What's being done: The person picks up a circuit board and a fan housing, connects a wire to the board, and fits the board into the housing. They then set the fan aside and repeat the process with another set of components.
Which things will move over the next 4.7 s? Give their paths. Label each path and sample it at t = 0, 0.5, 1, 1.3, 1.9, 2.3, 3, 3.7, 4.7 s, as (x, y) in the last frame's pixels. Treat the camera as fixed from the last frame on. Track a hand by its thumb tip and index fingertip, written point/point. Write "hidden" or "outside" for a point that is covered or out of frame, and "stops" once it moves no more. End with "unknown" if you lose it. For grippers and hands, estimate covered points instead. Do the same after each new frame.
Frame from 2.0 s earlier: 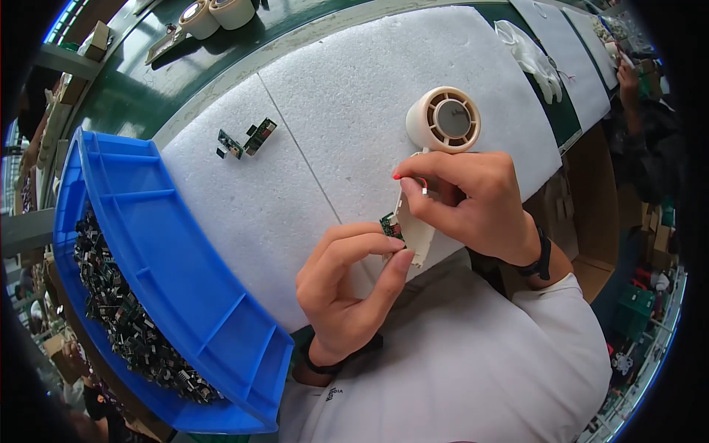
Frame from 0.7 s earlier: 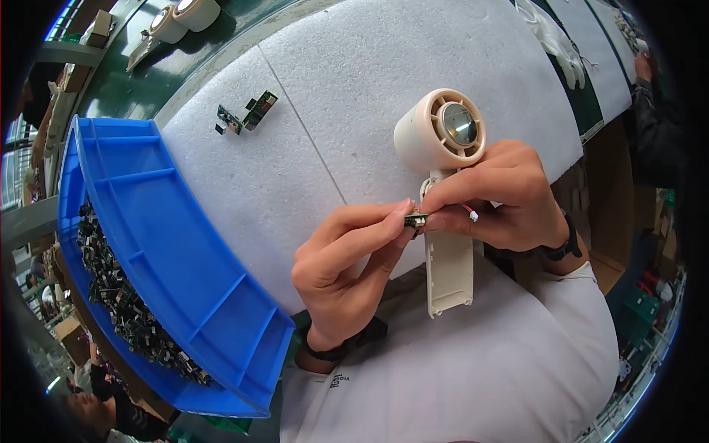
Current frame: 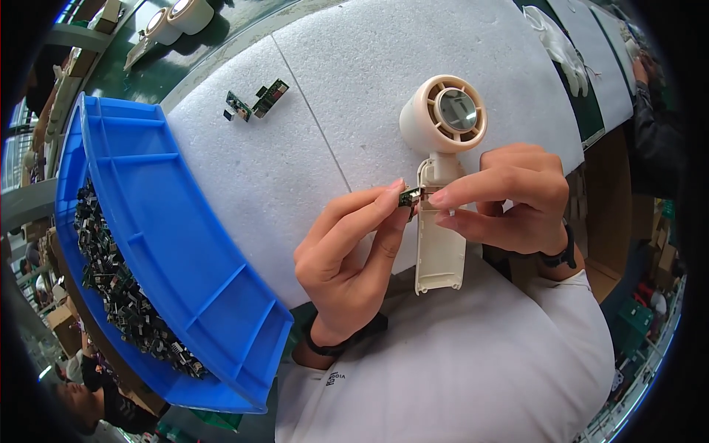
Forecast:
cream handheld fan housing: (442, 161) (439, 162) (441, 163) (443, 162) (443, 164) (447, 170) (456, 169) (458, 144) outside
small green circuit board: (411, 198) (412, 198) (413, 199) (416, 201) (417, 199) (419, 204) (428, 204) (424, 194) outside
small green circuit board: (270, 97) (270, 97) (270, 97) (270, 97) (270, 97) (270, 97) (270, 97) (270, 97) (275, 111)
right hand: (442, 225)/(440, 204) (438, 230)/(437, 209) (452, 215)/(439, 206) (450, 203)/(437, 195) (443, 199)/(434, 190) (447, 203)/(442, 197) (434, 211)/(440, 205) (453, 123)/(389, 91) (290, 121)/(280, 97)

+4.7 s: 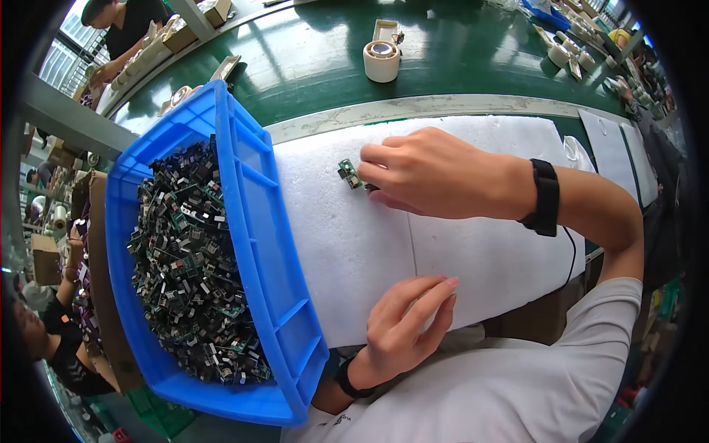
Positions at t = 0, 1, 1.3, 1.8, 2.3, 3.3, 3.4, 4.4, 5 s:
cream handheld fan housing: hidden (541, 49) (536, 43) (514, 49) (505, 221) (488, 249) stops
small green circuit board: (371, 186) (436, 278) (438, 275) (439, 284) (434, 286) (432, 296) (434, 299) (459, 275) (455, 275)
left hand: (443, 296)/(450, 281) (430, 303)/(447, 282) (433, 308)/(444, 293) (433, 300)/(452, 282) (429, 299)/(452, 281) (424, 305)/(431, 282) (423, 305)/(432, 283) (440, 290)/(445, 265) (437, 291)/(442, 264)
right hand: (377, 197)/(376, 176) (545, 70)/(556, 60) (533, 51)/(549, 37) (528, 69)/(520, 44) (529, 233)/(505, 221) (467, 289)/(464, 274) (468, 281)/(466, 266) (469, 276)/(471, 269) (470, 279)/(470, 271)

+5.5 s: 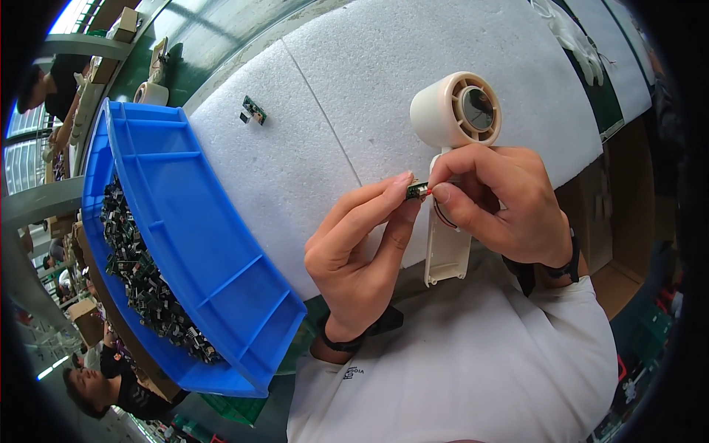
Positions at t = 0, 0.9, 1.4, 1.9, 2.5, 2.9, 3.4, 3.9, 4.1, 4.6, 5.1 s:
cream handheld fan housing: (453, 144) (456, 162) (455, 162) (456, 169) (450, 166) (448, 167) (448, 174) (448, 177) (446, 177) (447, 169) (443, 172)
small green circuit board: (417, 190) (435, 211) (432, 208) (430, 204) (423, 203) (426, 205) (431, 206) (435, 211) (433, 211) (431, 215) (425, 213)
left hand: (409, 215)/(403, 182) (421, 234)/(429, 206) (418, 229)/(423, 201) (416, 228)/(420, 192) (411, 227)/(411, 191) unknown
right hand: (442, 190)/(442, 181) (449, 212)/(449, 195) (452, 216)/(448, 197) (474, 251)/(460, 244) (464, 209)/(452, 178) (466, 206)/(457, 189) (466, 208)/(443, 161) (466, 202)/(440, 162) (466, 203)/(441, 170) (454, 205)/(441, 182) (449, 212)/(451, 170)

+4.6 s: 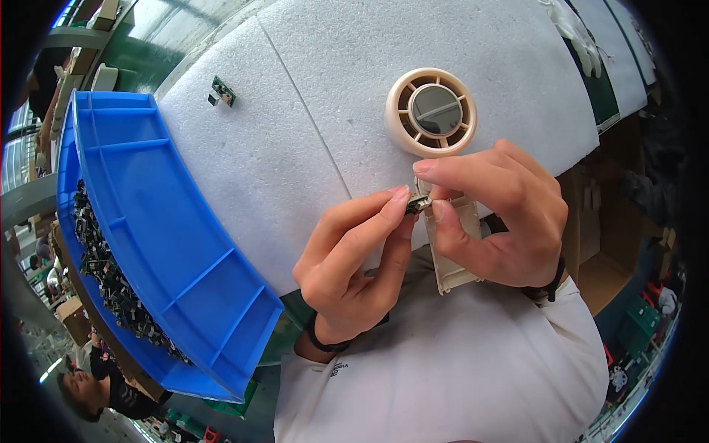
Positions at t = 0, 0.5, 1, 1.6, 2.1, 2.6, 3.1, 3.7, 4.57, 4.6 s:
cream handheld fan housing: (436, 153) (432, 157) (442, 166) (440, 172) (445, 167) outside outside outside stops
small green circuit board: (418, 205) (411, 202) (418, 220) (417, 221) (430, 206) outside hidden hidden hidden hidden
small green circuit board: (223, 92) (223, 92) (223, 92) (223, 92) (223, 92) (223, 92) (223, 92) (229, 160) (296, 151) (299, 151)
left hand: (401, 222)/(403, 198) (395, 220)/(397, 196) (402, 240)/(411, 211) (404, 241)/(410, 216) (403, 223)/(410, 198) (377, 210)/(355, 181) (375, 204)/(360, 182) (361, 227)/(344, 200) (315, 175)/(309, 138) (321, 177)/(313, 140)
right hand: (444, 194)/(430, 168) (438, 202)/(442, 155) (433, 216)/(437, 172) (433, 220)/(437, 182) (458, 190)/(470, 138) outside outside (256, 137)/(250, 121) outside outside

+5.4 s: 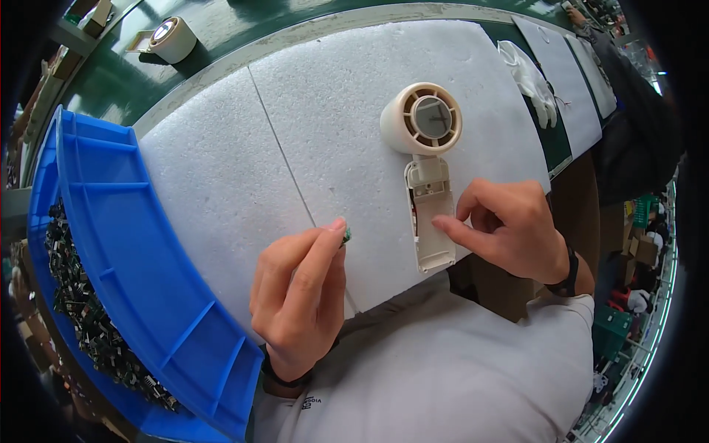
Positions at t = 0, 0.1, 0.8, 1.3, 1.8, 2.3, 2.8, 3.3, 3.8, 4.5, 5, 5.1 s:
cream handheld fan housing: (425, 161) (425, 161) (431, 184) (418, 174) (418, 175) (416, 174) (419, 174) (410, 194) (405, 203) (400, 215) stops
small green circuit board: (346, 236) (381, 256) hidden hidden hidden (371, 265) (351, 240) (375, 241) (375, 255) (379, 263) stops
left hand: (330, 252)/(334, 228) (363, 266)/(371, 246) (416, 306)/(436, 288) (412, 299)/(431, 285) (412, 300)/(431, 285) (377, 271)/(380, 252) (351, 255)/(339, 222) (365, 260)/(359, 224) (367, 263)/(365, 239) (366, 281)/(371, 249) stops
right hand: (449, 224)/(443, 187) (439, 213)/(432, 178) (415, 232)/(405, 218) (406, 214)/(401, 204) (411, 220)/(411, 203) (403, 213)/(400, 202) (408, 210)/(403, 205) (401, 234)/(400, 225) (389, 250)/(392, 236) (400, 263)/(396, 246) stops

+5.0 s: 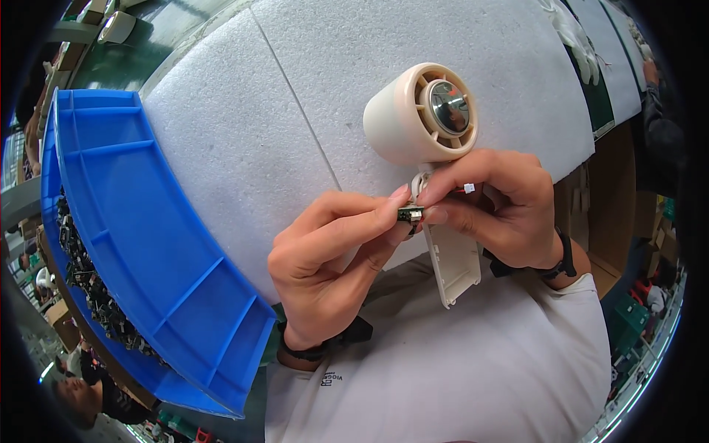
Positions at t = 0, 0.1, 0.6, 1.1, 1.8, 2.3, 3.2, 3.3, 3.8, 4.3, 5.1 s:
cream handheld fan housing: (429, 163) (429, 162) (431, 160) (429, 163) (425, 159) (426, 148) (421, 149) (419, 150) (419, 147) (415, 151) (412, 155)
small green circuit board: (411, 214) (410, 215) (412, 211) (415, 216) (413, 215) (403, 199) (395, 191) (400, 191) (402, 190) (404, 199) (391, 197)
left hand: (394, 237)/(402, 201) (393, 236)/(402, 200) (390, 234)/(406, 193) (391, 240)/(407, 201) (390, 238)/(402, 197) (390, 223)/(394, 180) (389, 216)/(388, 171) (388, 217)/(388, 173) (390, 217)/(390, 176) (387, 214)/(393, 189) (374, 216)/(370, 188)
right hand: (434, 216)/(427, 198) (435, 217)/(429, 197) (444, 216)/(435, 197) (445, 215)/(434, 202) (437, 217)/(430, 199) (443, 207)/(431, 189) (430, 196)/(425, 186) (443, 201)/(436, 189) (442, 183)/(433, 176) (426, 202)/(419, 193) (450, 169)/(454, 133)

